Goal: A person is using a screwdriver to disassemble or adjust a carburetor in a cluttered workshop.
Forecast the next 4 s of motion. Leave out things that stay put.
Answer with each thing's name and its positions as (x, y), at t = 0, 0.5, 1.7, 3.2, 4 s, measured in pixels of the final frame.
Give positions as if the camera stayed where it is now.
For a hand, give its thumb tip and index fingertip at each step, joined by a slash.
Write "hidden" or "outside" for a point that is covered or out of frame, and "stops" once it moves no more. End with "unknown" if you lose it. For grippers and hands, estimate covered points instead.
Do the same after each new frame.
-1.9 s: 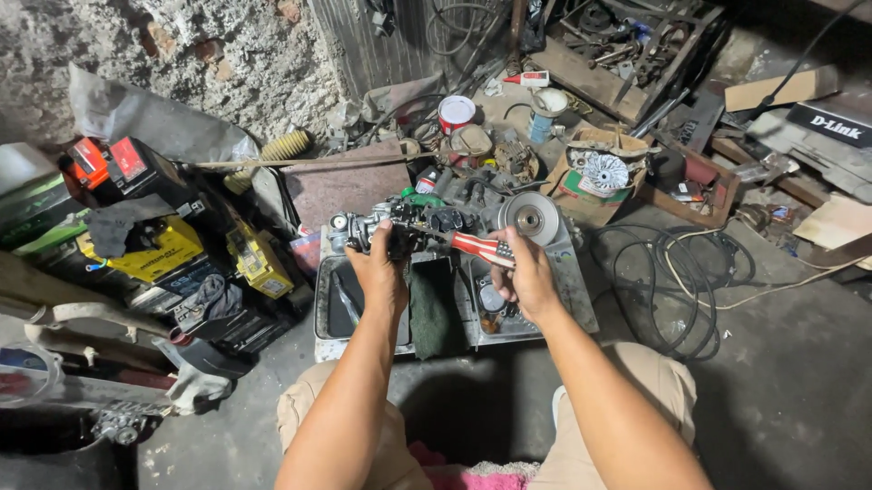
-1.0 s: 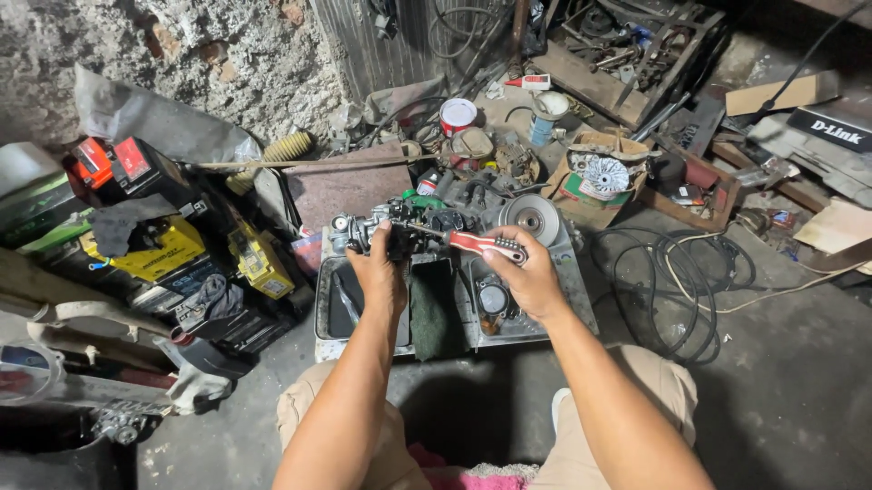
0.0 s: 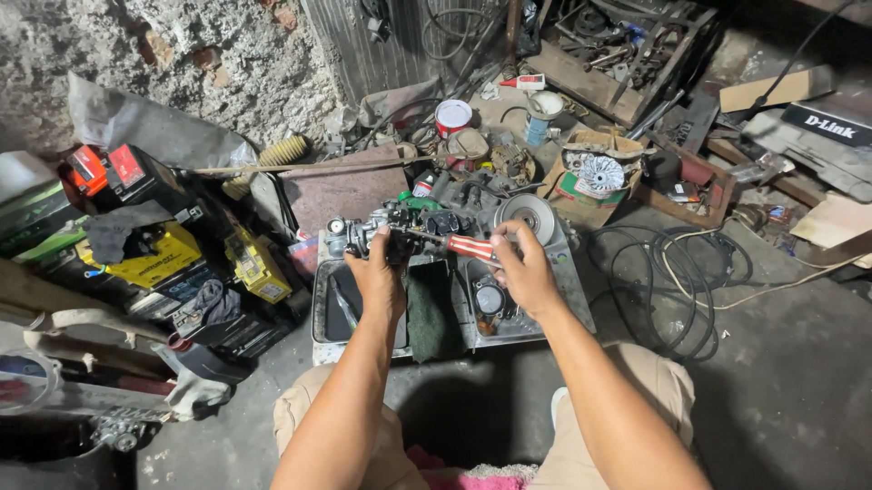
right hand: (495, 237)/(490, 232) (491, 243)/(482, 250) (485, 246)/(486, 236) (499, 242)/(490, 242) (493, 240)/(478, 245)

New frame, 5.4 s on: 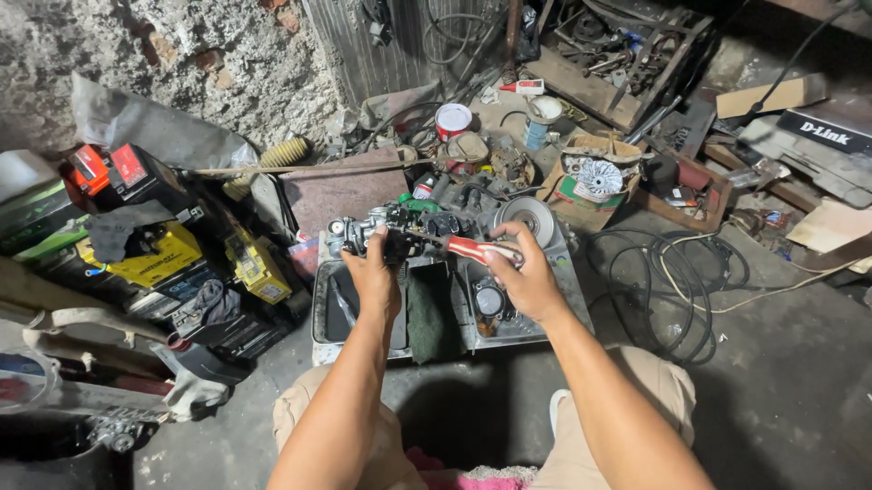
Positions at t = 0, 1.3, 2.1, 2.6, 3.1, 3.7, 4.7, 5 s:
right hand: (488, 254)/(493, 236) (481, 254)/(482, 246) (486, 250)/(476, 243) (467, 265)/(471, 240) (500, 238)/(476, 239) (497, 249)/(484, 231) (497, 241)/(488, 242) (497, 241)/(487, 241)

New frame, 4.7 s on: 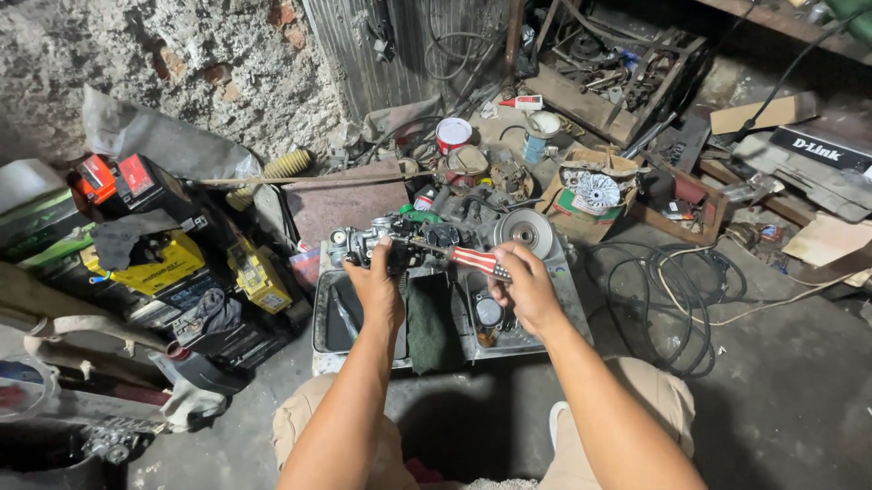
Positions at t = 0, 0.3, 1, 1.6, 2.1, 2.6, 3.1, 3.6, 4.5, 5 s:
right hand: (497, 252)/(488, 253) (497, 252)/(487, 252) (493, 253)/(482, 255) (486, 266)/(488, 250) (484, 265)/(484, 255) (489, 258)/(483, 245) (496, 258)/(481, 258) (480, 261)/(475, 269) (466, 283)/(462, 254) (490, 256)/(475, 262)

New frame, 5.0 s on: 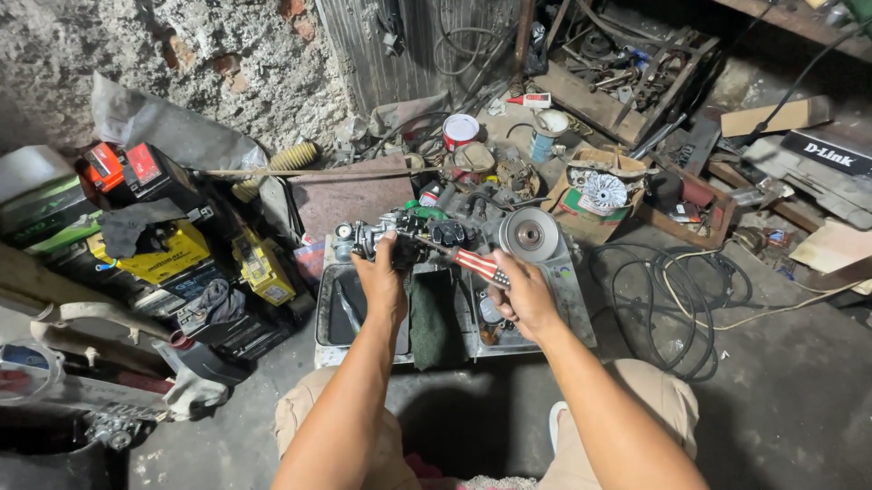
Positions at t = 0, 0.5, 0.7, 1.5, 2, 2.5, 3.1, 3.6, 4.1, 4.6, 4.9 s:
right hand: (498, 253)/(481, 259) (476, 280)/(474, 258) (499, 265)/(487, 255) (482, 270)/(471, 259) (485, 273)/(475, 259) (477, 278)/(468, 251) (501, 247)/(490, 246) (484, 268)/(482, 245) (514, 238)/(494, 250) (493, 257)/(495, 242) (503, 252)/(510, 245)

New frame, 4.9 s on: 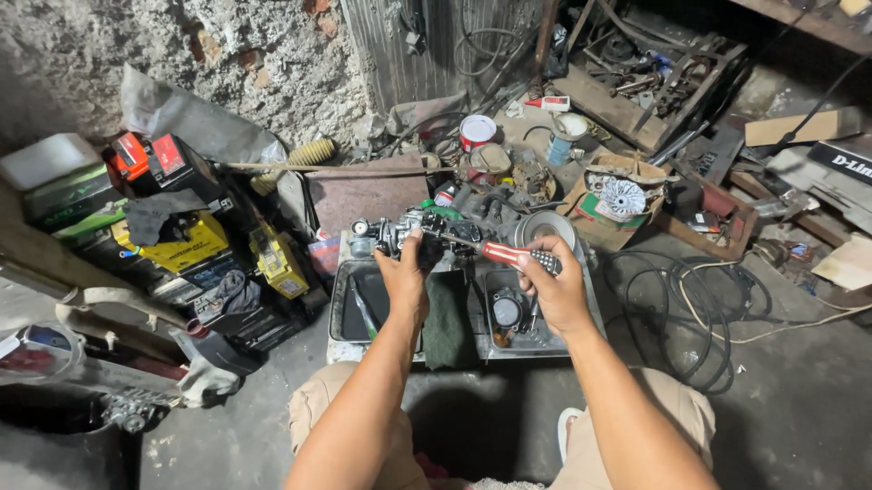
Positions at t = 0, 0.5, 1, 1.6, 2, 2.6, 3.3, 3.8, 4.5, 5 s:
right hand: (521, 257)/(528, 250) (508, 264)/(509, 255) (524, 255)/(524, 242) (527, 253)/(519, 255) (516, 259)/(519, 244) (514, 260)/(523, 237) (522, 259)/(529, 243) (520, 260)/(530, 239) (521, 259)/(526, 244) (521, 258)/(523, 245)

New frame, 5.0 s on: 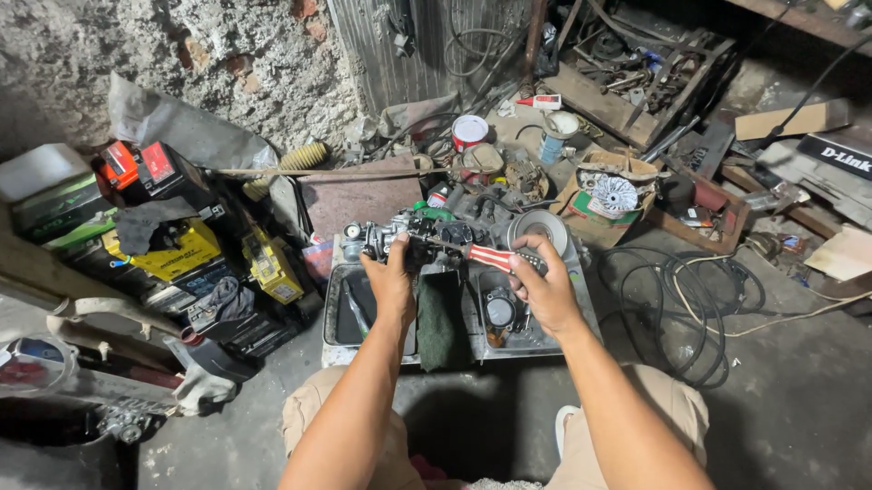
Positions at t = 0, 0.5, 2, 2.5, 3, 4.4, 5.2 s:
right hand: (511, 257)/(513, 244) (508, 259)/(513, 242) (511, 250)/(522, 235) (513, 252)/(520, 234) (518, 246)/(523, 228) (509, 255)/(518, 240) (508, 259)/(510, 244)

